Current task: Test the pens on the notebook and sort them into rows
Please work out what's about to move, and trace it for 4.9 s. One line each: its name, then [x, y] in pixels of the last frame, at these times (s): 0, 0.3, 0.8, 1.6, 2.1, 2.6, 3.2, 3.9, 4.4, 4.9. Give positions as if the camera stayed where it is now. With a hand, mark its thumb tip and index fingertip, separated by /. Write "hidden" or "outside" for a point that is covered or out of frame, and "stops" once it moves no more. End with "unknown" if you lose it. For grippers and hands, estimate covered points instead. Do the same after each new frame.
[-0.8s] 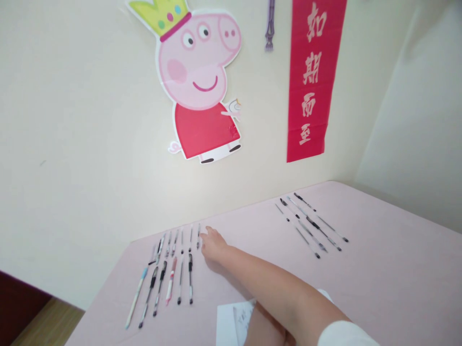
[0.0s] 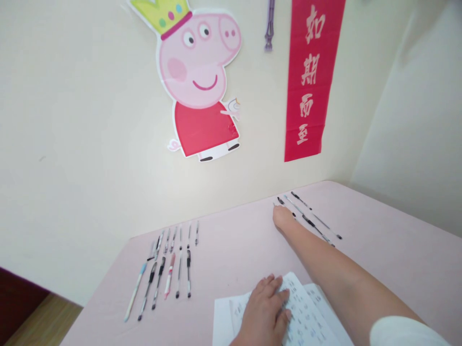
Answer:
thin clear pen with black end: [274, 205] [250, 216] [210, 226] [206, 229] stops
black-capped clear pen: [286, 206] [286, 206] [286, 206] [286, 206] [281, 202] [266, 210] [214, 226] stops
white and pale blue pen: [294, 204] [294, 204] [294, 204] [294, 204] [294, 204] [294, 204] [294, 204] [294, 204] [287, 198] [280, 203]
right hand: [279, 213]/[277, 212] [252, 226]/[251, 225] [214, 239]/[212, 237] [209, 236]/[210, 232] [283, 208]/[281, 207] [271, 217]/[269, 215] [217, 238]/[214, 232] [213, 233]/[213, 227] [290, 206]/[287, 205] [286, 210]/[284, 210]

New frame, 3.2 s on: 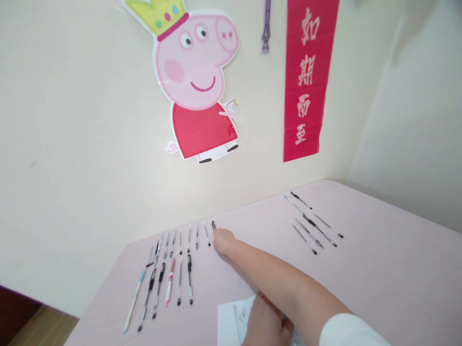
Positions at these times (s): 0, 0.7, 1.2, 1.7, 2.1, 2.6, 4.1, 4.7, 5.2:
white and pale blue pen: [293, 204] [293, 204] [288, 198] [281, 204] [234, 222] [219, 225] [221, 230] stops
thin clear pen with black end: [304, 239] [304, 239] [304, 239] [304, 239] [304, 239] [304, 239] [237, 247] [198, 264] [201, 278]
right hand: [218, 241]/[215, 235] [214, 236]/[214, 230] [290, 206]/[288, 205] [287, 210]/[285, 210] [240, 236]/[238, 235] [223, 238]/[221, 237] [243, 265]/[238, 251] [201, 286]/[198, 276] [230, 251]/[230, 246]

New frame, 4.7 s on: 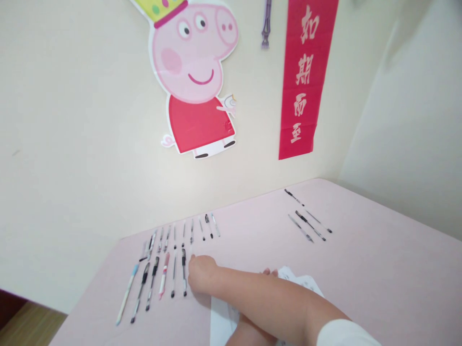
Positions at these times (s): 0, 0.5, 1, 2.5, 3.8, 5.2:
thin clear pen with black end: [192, 258] [195, 271] stops
clear gel pen: [300, 228] [300, 228] [292, 218] [203, 252] [205, 264] [205, 264]
black-grip clear pen: [310, 225] [310, 225] [310, 225] [310, 225] [236, 257] [214, 260]
thin clear pen with black end: [318, 221] [318, 221] [318, 221] [318, 221] [318, 221] [326, 228]
right hand: [195, 278]/[192, 269] [224, 245]/[224, 240] [299, 225]/[296, 223] [204, 262]/[203, 257] [236, 256]/[226, 246] [301, 217]/[301, 215]

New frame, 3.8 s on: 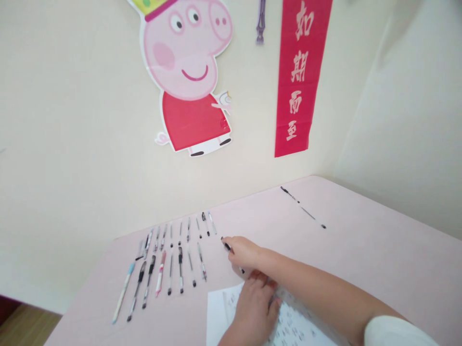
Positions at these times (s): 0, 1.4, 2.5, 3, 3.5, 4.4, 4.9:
black-grip clear pen: [232, 254] [210, 257] stops
thin clear pen with black end: [313, 217] [320, 223] [219, 250] [218, 251] [219, 257] stops
black-capped clear pen: [289, 194] [289, 194] [289, 194] [289, 194] [289, 194] [270, 203] [220, 218]
right hand: [232, 253]/[222, 243] [296, 214]/[296, 211] [223, 258]/[217, 251] [220, 259]/[218, 243] [275, 209]/[275, 199] [278, 209]/[274, 207] [224, 231]/[223, 229]

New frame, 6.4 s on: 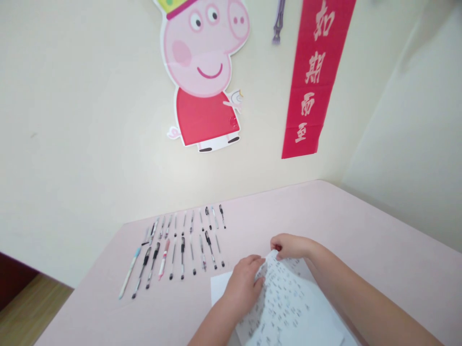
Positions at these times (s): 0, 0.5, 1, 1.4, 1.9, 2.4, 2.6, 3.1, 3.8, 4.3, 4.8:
thin clear pen with black end: [219, 250] [219, 250] [217, 245] [238, 240] [237, 240] [234, 244] [234, 244] [237, 243] [238, 244] [235, 254] [235, 252]
white notebook with handwriting: [278, 303] [272, 293] [265, 290] stops
left hand: [261, 280]/[267, 262] [253, 280]/[255, 259] [250, 288]/[256, 268] [234, 254]/[236, 253] [235, 248]/[238, 240] [237, 245]/[240, 250] [240, 244]/[240, 249] [240, 239]/[239, 249] [242, 241]/[241, 249] [242, 246]/[241, 248] [238, 242]/[238, 239]
right hand: [281, 260]/[274, 256] [253, 238]/[254, 238] [218, 248]/[219, 248] [238, 235]/[238, 241] [238, 232]/[239, 236] [235, 241]/[239, 243] [236, 240]/[239, 242] [236, 238]/[238, 242] [239, 233]/[241, 236] [248, 232]/[244, 230] [246, 231]/[243, 231]

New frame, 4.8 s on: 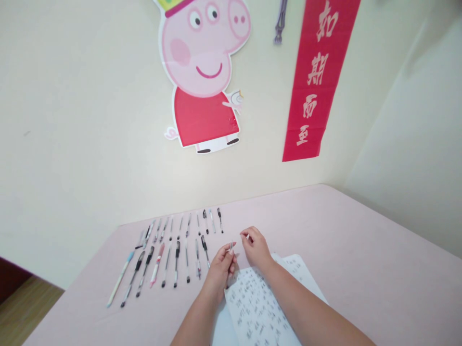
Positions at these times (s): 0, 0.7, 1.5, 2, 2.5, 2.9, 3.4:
thin clear pen with black end: [231, 259] [233, 256] [217, 248] stops
left hand: [235, 249]/[235, 245] [239, 250]/[237, 258] [209, 240]/[211, 242] [223, 244]/[221, 244] stops
right hand: [244, 237]/[240, 237] [233, 243]/[237, 247] [228, 250]/[232, 261] [232, 245]/[237, 252] stops

